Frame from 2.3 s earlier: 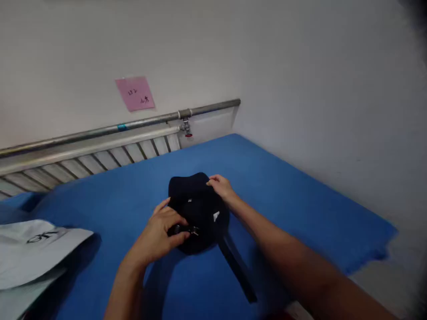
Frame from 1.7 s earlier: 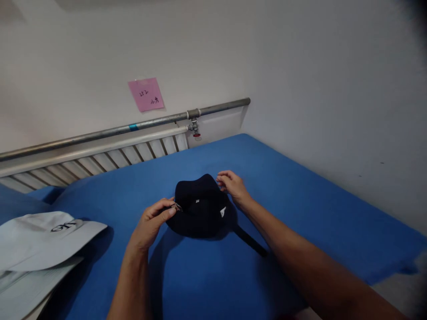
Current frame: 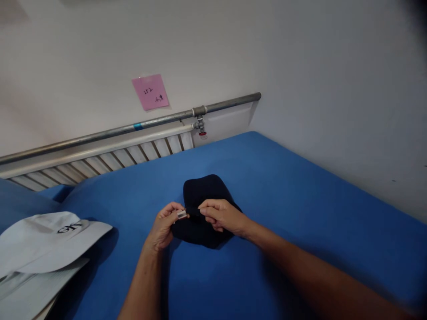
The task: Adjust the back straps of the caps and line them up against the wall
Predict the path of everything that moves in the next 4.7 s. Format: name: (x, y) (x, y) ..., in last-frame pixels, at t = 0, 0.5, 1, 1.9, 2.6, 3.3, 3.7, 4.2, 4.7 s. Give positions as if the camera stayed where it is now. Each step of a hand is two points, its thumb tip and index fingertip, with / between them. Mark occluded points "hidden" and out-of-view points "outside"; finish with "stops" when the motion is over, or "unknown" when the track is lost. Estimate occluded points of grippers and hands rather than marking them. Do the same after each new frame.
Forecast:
dark navy baseball cap: (204, 212) (204, 213) (206, 214) (210, 215) (211, 216) (211, 219) (210, 221) (210, 220) (214, 220)
left hand: (185, 210)/(183, 211) (187, 212)/(186, 213) (189, 213)/(187, 212) (191, 214)/(190, 215) (196, 220)/(193, 219) (193, 213)/(196, 221) (187, 216)/(193, 219) (190, 233)/(194, 221) (194, 229)/(197, 227)
right hand: (200, 210)/(200, 215) (201, 214)/(202, 218) (202, 218)/(202, 220) (202, 218)/(199, 215) (204, 223)/(200, 216) (202, 230)/(201, 223) (201, 226)/(205, 229) (204, 223)/(209, 227) (206, 223)/(200, 219)

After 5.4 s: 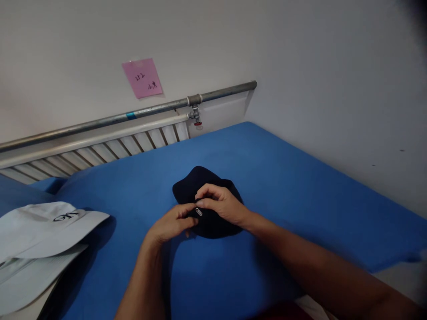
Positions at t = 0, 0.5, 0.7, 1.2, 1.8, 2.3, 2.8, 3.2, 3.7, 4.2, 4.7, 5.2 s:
left hand: (199, 220)/(205, 216) (187, 196)/(191, 193) (188, 199)/(188, 191) (192, 201)/(189, 194) (194, 202)/(192, 195) (194, 201)/(191, 196) (192, 200)/(188, 195) (193, 202)/(189, 197) (189, 200)/(188, 196) (196, 208)/(197, 205) (195, 212)/(196, 212) (202, 215)/(202, 214)
right hand: (197, 202)/(198, 200) (200, 196)/(198, 195) (199, 200)/(197, 200) (203, 202)/(201, 202) (203, 202)/(202, 207) (204, 203)/(203, 206) (205, 201)/(199, 202) (202, 203)/(198, 197) (204, 203)/(199, 200) (213, 200)/(207, 201) (209, 210)/(213, 211) (205, 211)/(207, 214)

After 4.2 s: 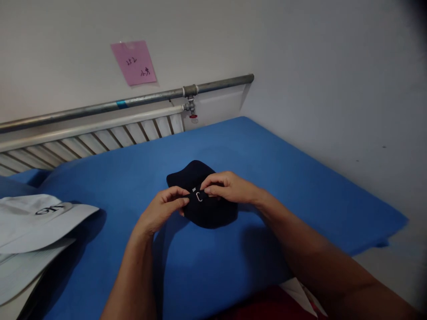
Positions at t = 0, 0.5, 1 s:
left hand: (189, 200)/(191, 197) (189, 203)/(190, 203) (195, 206)/(195, 205)
right hand: (207, 191)/(201, 193) (203, 201)/(207, 203) (199, 202)/(201, 206)

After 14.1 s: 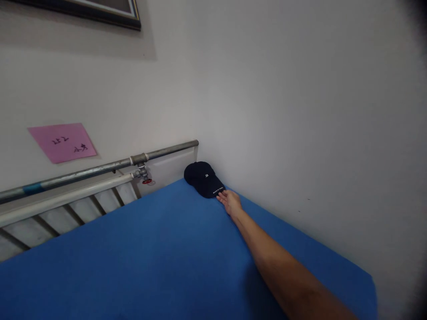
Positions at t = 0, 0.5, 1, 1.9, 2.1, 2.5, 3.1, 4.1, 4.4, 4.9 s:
right hand: (226, 186)/(224, 186) (201, 228)/(199, 224) (187, 249)/(182, 249) outside outside (163, 316)/outside unknown

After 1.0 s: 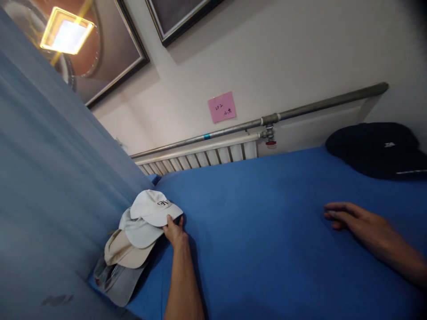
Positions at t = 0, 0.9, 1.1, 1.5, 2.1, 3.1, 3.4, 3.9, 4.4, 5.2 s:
white CK baseball cap: (155, 208) (282, 272) (266, 260) (280, 250) (261, 253) (269, 253) (269, 251) (272, 251) (273, 251) (276, 253)
left hand: (171, 213)/(168, 214) (235, 207)/(233, 202) (225, 204)/(224, 198) (264, 259)/(268, 248) (246, 236)/(247, 234) (247, 237)/(250, 236) (249, 236)/(252, 233) (248, 232)/(249, 229) (248, 232)/(249, 228) (251, 233)/(250, 231)
right hand: (330, 209)/(323, 207) (302, 247)/(286, 248) (296, 254)/(286, 261) (300, 231)/(298, 235) outside (272, 231)/(265, 222) (268, 236)/(266, 232) (270, 234)/(268, 231) (270, 237)/(268, 234) (269, 239)/(267, 235)

